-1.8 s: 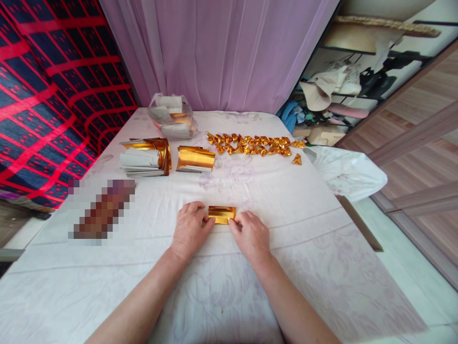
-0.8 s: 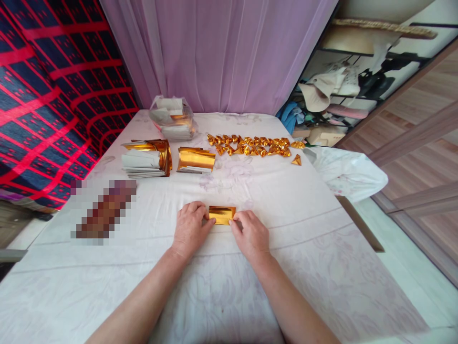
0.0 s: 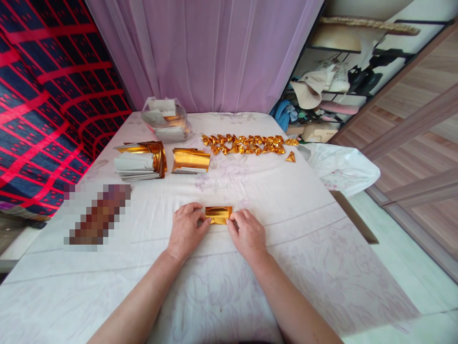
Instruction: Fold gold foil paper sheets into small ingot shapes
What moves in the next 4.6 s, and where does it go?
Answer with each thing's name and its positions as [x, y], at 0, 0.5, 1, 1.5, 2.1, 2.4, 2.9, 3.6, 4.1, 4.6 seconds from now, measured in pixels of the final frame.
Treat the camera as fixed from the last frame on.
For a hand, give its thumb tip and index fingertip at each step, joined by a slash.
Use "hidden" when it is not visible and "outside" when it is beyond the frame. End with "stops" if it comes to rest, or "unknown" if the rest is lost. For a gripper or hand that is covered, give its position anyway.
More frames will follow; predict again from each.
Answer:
left hand: [207, 218]/[206, 223] [207, 220]/[206, 218] [213, 222]/[211, 221] [213, 223]/[211, 220] [214, 222]/[210, 220] [214, 222]/[211, 220] [208, 220]/[210, 220] [203, 222]/[208, 220] [200, 222]/[207, 220] [198, 222]/[206, 219]
right hand: [230, 220]/[231, 222] [226, 221]/[231, 223] [226, 221]/[230, 222] [232, 221]/[230, 222] [237, 220]/[231, 220] [229, 218]/[223, 219] [225, 221]/[221, 222] [218, 221]/[218, 221] [215, 221]/[217, 220] [209, 221]/[216, 219]

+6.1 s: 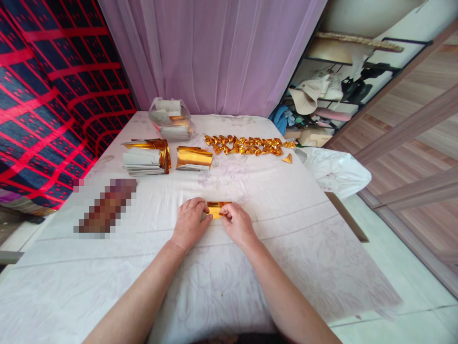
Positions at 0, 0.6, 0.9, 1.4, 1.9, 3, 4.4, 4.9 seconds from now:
gold foil paper sheet: [216, 209] [218, 209] [218, 209] [219, 209] [219, 209] [220, 210] [221, 221] [221, 218]
left hand: [209, 215]/[208, 214] [209, 215]/[209, 214] [209, 215]/[208, 213] [209, 215]/[208, 214] [209, 215]/[208, 213] [208, 213]/[206, 205] [206, 218]/[210, 216] [208, 218]/[212, 213]
right hand: [225, 217]/[220, 215] [231, 219]/[224, 215] [232, 218]/[226, 214] [237, 219]/[228, 213] [223, 227]/[218, 214] [235, 219]/[234, 210] [235, 222]/[232, 215] [237, 224]/[232, 224]

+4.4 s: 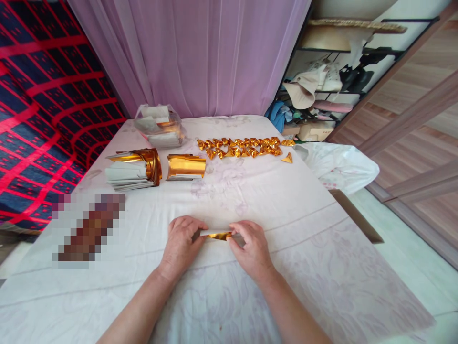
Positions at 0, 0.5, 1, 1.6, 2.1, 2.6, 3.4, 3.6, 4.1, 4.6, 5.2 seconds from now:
left hand: [201, 233]/[206, 230] [203, 233]/[207, 227] [207, 232]/[208, 228] [210, 233]/[208, 216] [209, 231]/[207, 210] [217, 241]/[222, 239] [216, 241]/[223, 239] [216, 242]/[222, 239] [226, 263]/[222, 238] [224, 255]/[221, 240] [218, 246]/[218, 230]
right hand: [233, 236]/[229, 228] [235, 238]/[229, 238] [239, 236]/[233, 233] [239, 232]/[237, 226] [236, 229]/[234, 222] [237, 230]/[236, 219] [233, 234]/[230, 237] [233, 234]/[231, 237] [232, 260]/[232, 243] [236, 243]/[234, 245] [234, 235]/[234, 240]

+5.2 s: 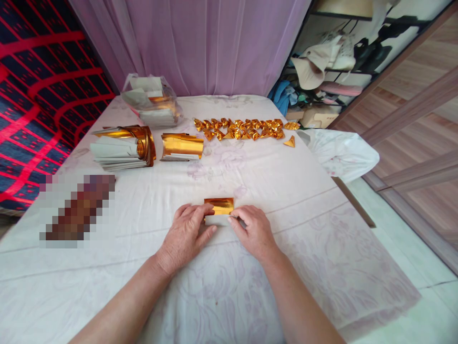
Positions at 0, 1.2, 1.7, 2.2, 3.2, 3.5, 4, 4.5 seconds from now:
left hand: [214, 227]/[215, 211] [212, 234]/[220, 219] [228, 249]/[232, 225] stops

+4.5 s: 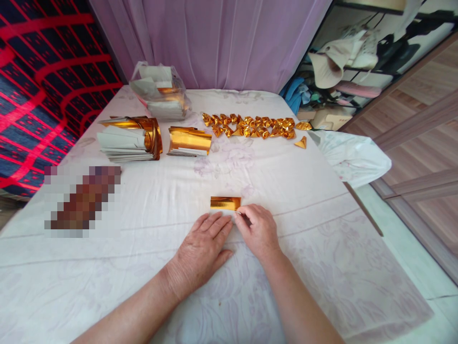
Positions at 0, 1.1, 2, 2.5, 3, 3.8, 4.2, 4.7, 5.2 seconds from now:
right hand: [236, 212]/[236, 217] [241, 215]/[237, 217] [241, 215]/[238, 215] [238, 218]/[237, 221] [237, 219]/[237, 219] [246, 217]/[240, 217] [239, 216]/[236, 217] stops

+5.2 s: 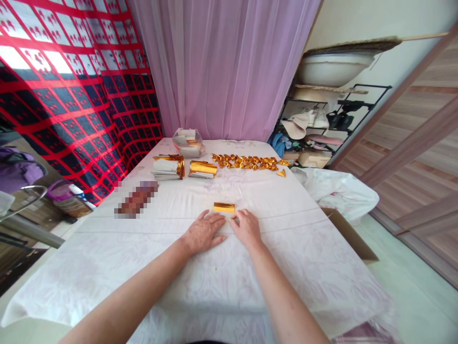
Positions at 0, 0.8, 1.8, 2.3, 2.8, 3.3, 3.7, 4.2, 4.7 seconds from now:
left hand: [225, 237]/[227, 221] [213, 236]/[215, 222] [220, 239]/[218, 220] [224, 239]/[222, 220] [221, 239]/[222, 222] [221, 240]/[222, 224] [221, 239]/[222, 223] [216, 238]/[215, 224] [220, 243]/[220, 223]
right hand: [233, 219]/[233, 219] [234, 220]/[233, 221] [225, 228]/[221, 220] [226, 230]/[221, 220] [224, 236]/[221, 221] [238, 237]/[235, 222] [222, 239]/[222, 220] [230, 240]/[230, 222] [231, 240]/[229, 222]

